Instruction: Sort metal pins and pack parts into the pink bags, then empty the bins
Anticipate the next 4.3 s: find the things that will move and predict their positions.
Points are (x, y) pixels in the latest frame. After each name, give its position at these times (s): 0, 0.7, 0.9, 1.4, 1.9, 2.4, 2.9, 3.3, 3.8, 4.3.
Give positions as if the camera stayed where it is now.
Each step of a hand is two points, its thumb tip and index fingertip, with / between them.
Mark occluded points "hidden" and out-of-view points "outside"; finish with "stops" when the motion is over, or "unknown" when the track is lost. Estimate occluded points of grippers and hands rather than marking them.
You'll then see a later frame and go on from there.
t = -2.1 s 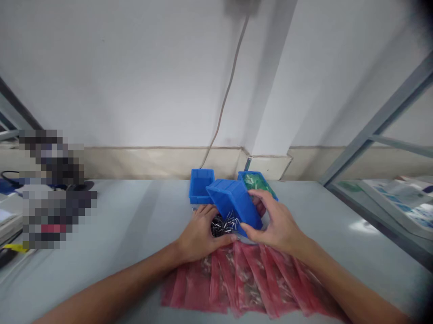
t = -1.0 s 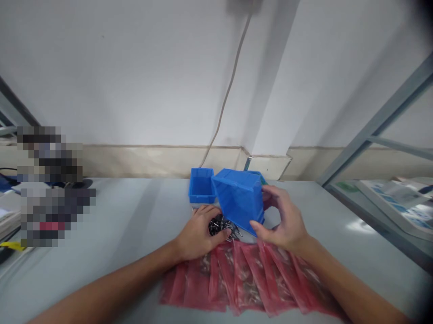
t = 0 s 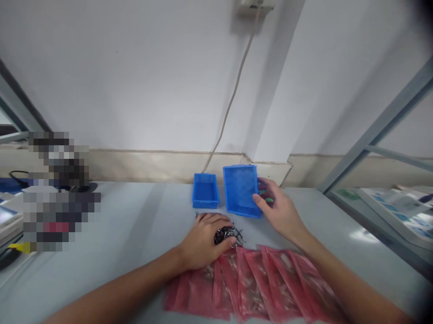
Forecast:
blue plastic bin: (242, 191) (232, 188) (231, 190) (231, 192) (228, 188) (231, 192) stops
right hand: (254, 193)/(256, 180) (241, 181)/(243, 182) (240, 182)/(242, 182) (229, 182)/(230, 178) (215, 192)/(211, 187) (262, 199)/(250, 175) (247, 185)/(249, 181) (251, 188)/(248, 183) (251, 190)/(250, 184) (252, 187)/(252, 185)

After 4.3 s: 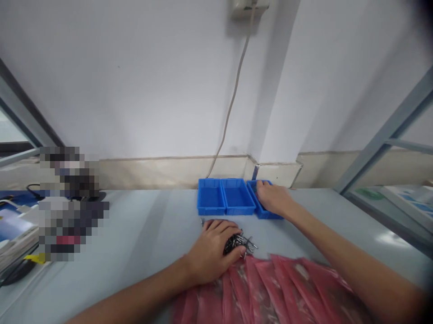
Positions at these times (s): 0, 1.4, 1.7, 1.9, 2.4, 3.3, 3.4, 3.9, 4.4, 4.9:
pile of small green parts: hidden (256, 188) (255, 187) (256, 188) (257, 187) (263, 178) (265, 175) (261, 227) (266, 237) (269, 237)
right hand: (260, 190)/(260, 188) (255, 192)/(257, 187) (256, 192)/(256, 186) (256, 191)/(257, 188) (255, 191)/(257, 188) (259, 180)/(265, 175) (260, 177)/(268, 174) (251, 231)/(253, 223) (262, 220)/(256, 211) (268, 200)/(263, 196)

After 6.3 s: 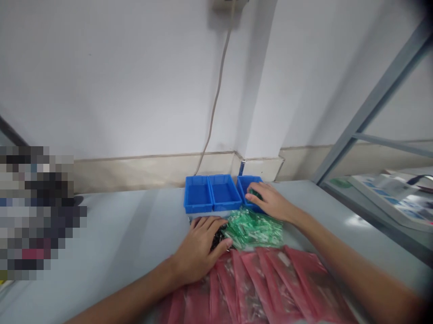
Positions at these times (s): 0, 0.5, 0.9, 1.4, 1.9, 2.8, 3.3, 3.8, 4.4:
right hand: (245, 195)/(248, 197) (264, 179)/(270, 193) (255, 210)/(264, 214) (243, 224)/(241, 217) (250, 211)/(249, 209) (256, 204)/(253, 206) (257, 195)/(251, 196) (246, 193)/(244, 195) (248, 192)/(251, 200)

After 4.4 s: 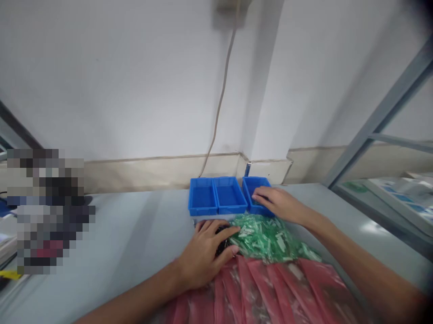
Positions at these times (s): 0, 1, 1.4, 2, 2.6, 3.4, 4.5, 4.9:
left hand: (237, 248)/(242, 229) (237, 251)/(242, 232) (237, 247)/(240, 225) (214, 201)/(209, 183) (220, 209)/(224, 195) (219, 210)/(226, 196) (219, 212)/(223, 204) (218, 208)/(223, 205)
right hand: (254, 195)/(256, 203) (262, 192)/(265, 201) (267, 184)/(268, 178) (262, 186)/(260, 183) (249, 202)/(240, 192) (246, 206)/(238, 191) (246, 206)/(238, 190) (249, 200)/(241, 190)

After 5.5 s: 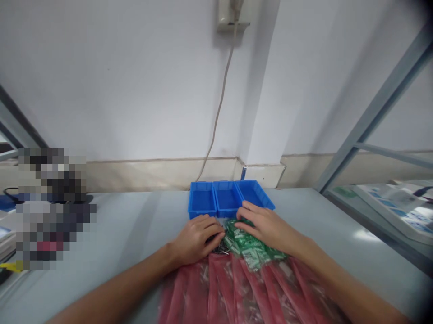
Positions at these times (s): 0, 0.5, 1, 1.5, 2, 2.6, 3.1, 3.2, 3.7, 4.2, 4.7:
left hand: (223, 235)/(225, 236) (220, 234)/(228, 223) (220, 234)/(227, 225) (219, 231)/(223, 225) (218, 227)/(218, 222) (220, 230)/(219, 224) (218, 228)/(218, 226) (218, 229)/(218, 226) (218, 231)/(217, 228) (215, 226)/(217, 223) (213, 226)/(218, 226)
right hand: (237, 224)/(239, 223) (233, 214)/(234, 217) (232, 218)/(228, 217) (231, 222)/(225, 222) (231, 226)/(225, 225) (230, 227)/(225, 226) (228, 232)/(225, 227) (228, 231)/(225, 227) (229, 230)/(225, 228) (232, 223)/(230, 226) (231, 226)/(226, 225)

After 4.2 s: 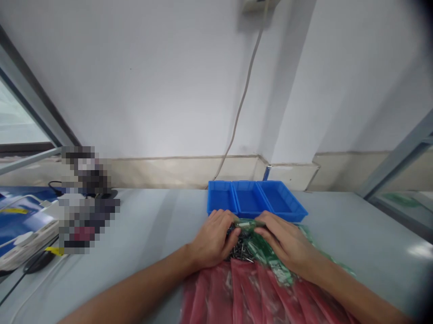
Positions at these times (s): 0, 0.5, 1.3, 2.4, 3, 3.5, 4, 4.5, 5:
left hand: (239, 230)/(240, 227) (236, 230)/(241, 230) (240, 233)/(242, 230) (242, 231)/(241, 232) (244, 236)/(241, 232) (243, 234)/(242, 234) (242, 231)/(244, 233) (243, 233)/(243, 234) (245, 237)/(244, 235)
right hand: (258, 229)/(255, 232) (257, 232)/(251, 230) (257, 233)/(250, 231) (255, 235)/(249, 233) (257, 233)/(250, 232) (255, 235)/(250, 232) (255, 237)/(249, 234) stops

